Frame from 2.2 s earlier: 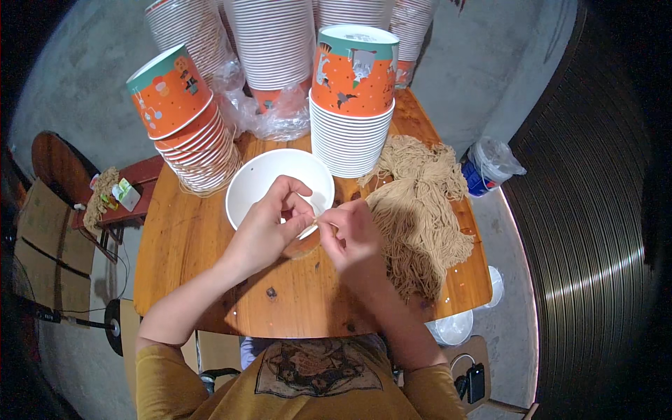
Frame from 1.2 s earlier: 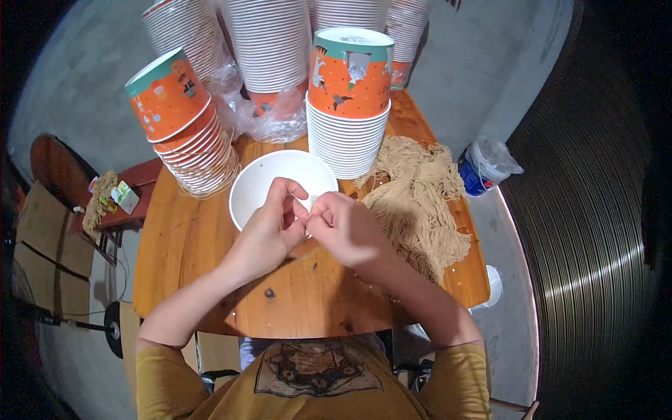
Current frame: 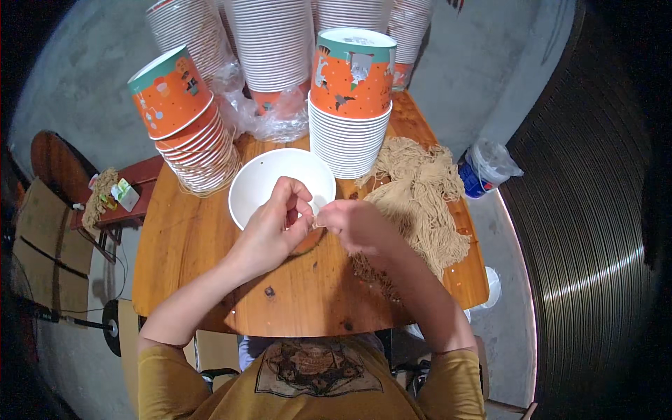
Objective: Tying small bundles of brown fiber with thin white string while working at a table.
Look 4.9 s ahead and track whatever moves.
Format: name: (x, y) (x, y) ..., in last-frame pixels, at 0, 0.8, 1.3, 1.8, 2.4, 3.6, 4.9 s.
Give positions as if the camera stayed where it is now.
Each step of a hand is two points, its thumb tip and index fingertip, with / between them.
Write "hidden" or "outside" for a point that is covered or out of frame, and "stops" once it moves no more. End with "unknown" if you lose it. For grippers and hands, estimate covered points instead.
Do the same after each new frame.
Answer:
orange paper bucket with white inside: (281, 190) (281, 191) (282, 192) (281, 191) (283, 191) (283, 193) (293, 211)
piece of tan string: (315, 224) (314, 222) (312, 225) (318, 235) (320, 232) (328, 246) (292, 212)
left hand: (307, 219)/(302, 199) (308, 220)/(305, 201) (299, 227)/(298, 224) (301, 232)/(297, 228) (305, 229)/(298, 217) (293, 234)/(288, 220) (261, 254)/(259, 240)
right hand: (318, 220)/(320, 227) (325, 224)/(329, 216) (322, 230)/(326, 222) (313, 243)/(322, 222) (319, 236)/(324, 226) (336, 255)/(343, 250) (309, 196)/(317, 199)

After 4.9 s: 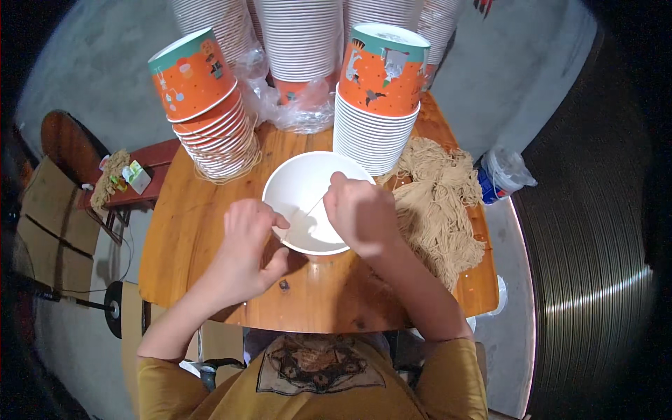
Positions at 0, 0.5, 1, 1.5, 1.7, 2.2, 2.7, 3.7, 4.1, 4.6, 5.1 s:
orange paper bucket with white inside: (315, 205) (310, 205) (285, 226) (297, 222) (297, 222) (297, 222) (297, 222) (287, 216) (286, 215) (288, 216) (296, 216)
piece of tan string: (314, 206) (312, 214) (346, 186) (352, 186) (365, 192) (329, 193) (326, 192) (329, 256) (326, 253) (295, 183) (305, 183)
left hand: (281, 247)/(280, 232) (279, 259)/(288, 247) (235, 207)/(241, 201) (338, 268)/(339, 235) (325, 274)/(327, 254) (340, 264)/(336, 248) (330, 269)/(326, 255) (297, 259)/(311, 237) (297, 259)/(314, 234) (305, 260)/(320, 238) (329, 253)/(325, 250)
right hand: (333, 191)/(341, 194) (333, 189)/(340, 192) (394, 176)/(376, 172) (386, 176)/(365, 164) (405, 181)/(389, 173) (347, 268)/(339, 253) (341, 280)/(348, 278) (328, 266)/(337, 258) (324, 262)/(335, 261) (326, 262)/(333, 257) (336, 263)/(344, 256)

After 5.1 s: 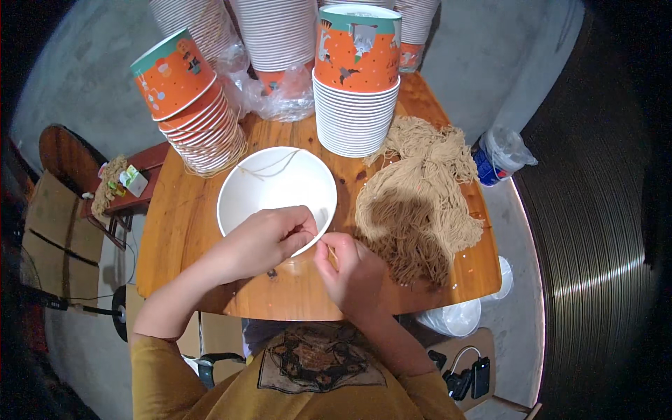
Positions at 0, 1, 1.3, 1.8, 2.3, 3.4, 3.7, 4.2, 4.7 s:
orange paper bucket with white inside: (276, 199) (287, 192) (290, 193) (290, 192) (296, 195) (300, 198) (299, 197) (291, 194) (305, 193)
piece of tan string: (281, 165) (344, 223) (297, 189) (346, 201) (327, 229) (346, 223) stops
left hand: (310, 234)/(307, 232) (329, 212)/(331, 211) (338, 220)/(338, 224) (341, 217)/(339, 221) (340, 216)/(347, 217) (344, 224)/(351, 222) (335, 226)/(343, 217) (340, 235)/(345, 215) (339, 225)/(339, 209)
right hand: (320, 245)/(326, 237) (359, 219)/(353, 200) (344, 183)/(337, 178) (353, 222)/(358, 215) (332, 234)/(337, 233) (340, 240)/(343, 236) (346, 242)/(348, 233) (347, 241)/(352, 223) (350, 237)/(356, 223)

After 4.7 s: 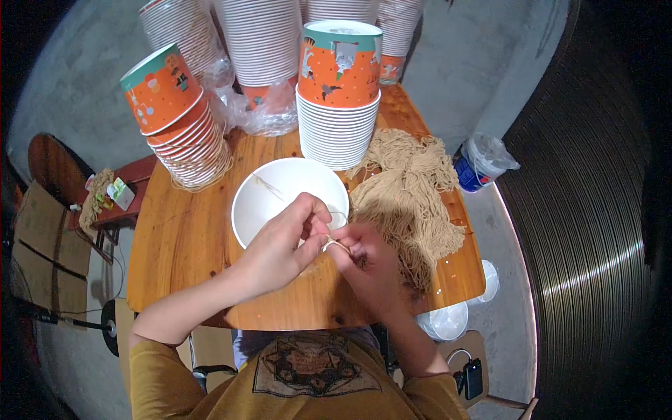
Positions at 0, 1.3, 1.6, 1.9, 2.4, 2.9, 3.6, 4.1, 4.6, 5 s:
piece of tan string: (332, 239) (328, 233) (327, 235) (325, 237) (331, 232) (333, 228) (329, 236) (333, 240) (331, 232) (325, 222)
left hand: (323, 238)/(322, 222) (318, 241)/(322, 227) (320, 238)/(317, 232) (315, 238)/(309, 233) (319, 239)/(319, 218) (323, 237)/(325, 214) (313, 234)/(317, 230) (319, 247)/(316, 242) (315, 246)/(311, 239) (308, 246)/(307, 242)
right hand: (333, 249)/(339, 235) (335, 239)/(338, 234) (328, 245)/(331, 240) (328, 247)/(328, 240) (333, 241)/(336, 240) (336, 241)/(334, 235) (340, 242)/(339, 240) (335, 249)/(337, 232) (337, 250)/(339, 245) (331, 261)/(335, 252)

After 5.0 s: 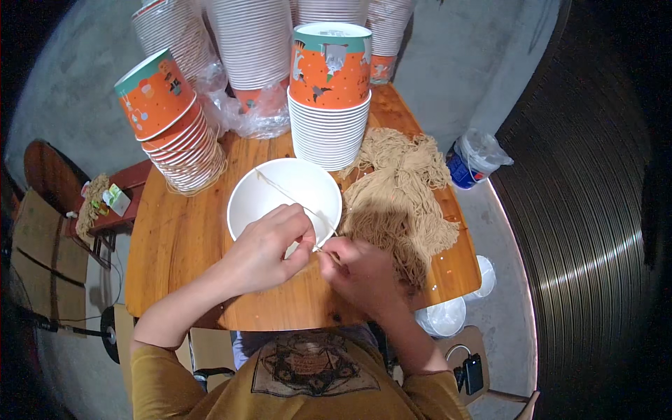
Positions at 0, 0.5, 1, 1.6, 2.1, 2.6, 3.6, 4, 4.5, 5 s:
orange paper bucket with white inside: (285, 208) (280, 203) (284, 199) (281, 201) (285, 197) (286, 196) (285, 195) (257, 199) (113, 74) (141, 65)
piece of tan string: (319, 222) (321, 211) (290, 182) (293, 178) (286, 191) (295, 183) (306, 180) (297, 210) hidden hidden
left hand: (304, 245)/(302, 241) (297, 265)/(291, 248) (288, 237)/(276, 239) (280, 242)/(273, 242) (279, 238)/(273, 240) (279, 239)/(275, 238) (275, 244)/(271, 239) (234, 227)/(238, 219) (79, 249)/(80, 238) (145, 241)/(147, 235)
right hand: (326, 260)/(330, 250) (351, 242)/(351, 233) (296, 215)/(300, 214) (300, 201)/(301, 198) (292, 233)/(290, 223) (287, 235)/(287, 228) (320, 188)/(317, 180) (323, 214)/(318, 201) (165, 75)/(163, 90) (181, 73)/(175, 81)

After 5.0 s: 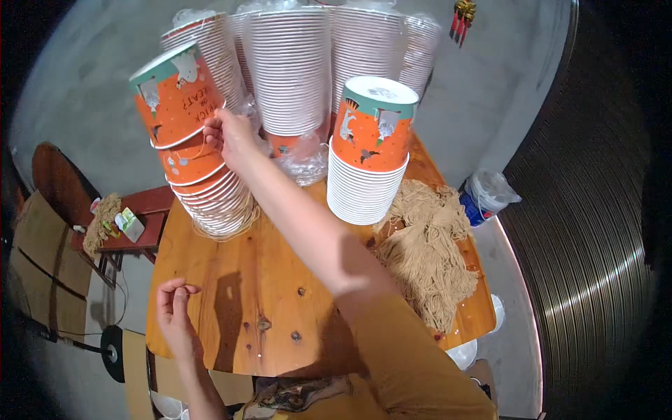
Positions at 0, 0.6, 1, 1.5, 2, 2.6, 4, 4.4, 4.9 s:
orange paper bucket with white inside: (176, 97) (187, 124) stops
orange paper bucket with white inside: (374, 125) (375, 125) (378, 97) (334, 197) (297, 250) (300, 252) (293, 251) stops
piece of tan string: hidden hidden hidden hidden hidden (358, 310) (327, 289) (327, 285) (320, 284)
left hand: (180, 290)/(182, 283) (270, 278)/(275, 275) (332, 274)/(334, 264) (313, 258)/(303, 228) (303, 301)/(316, 279) (339, 329)/(343, 322) (306, 295)/(314, 282) (309, 293)/(317, 278) (309, 288)/(316, 273)
right hand: (217, 111)/(211, 119) (362, 103)/(375, 93) (381, 61)/(393, 54) (409, 204)/(408, 200) (397, 262)/(398, 255) (370, 308)/(372, 302) (326, 299)/(335, 299) (329, 293)/(339, 295) (327, 288)/(337, 291)

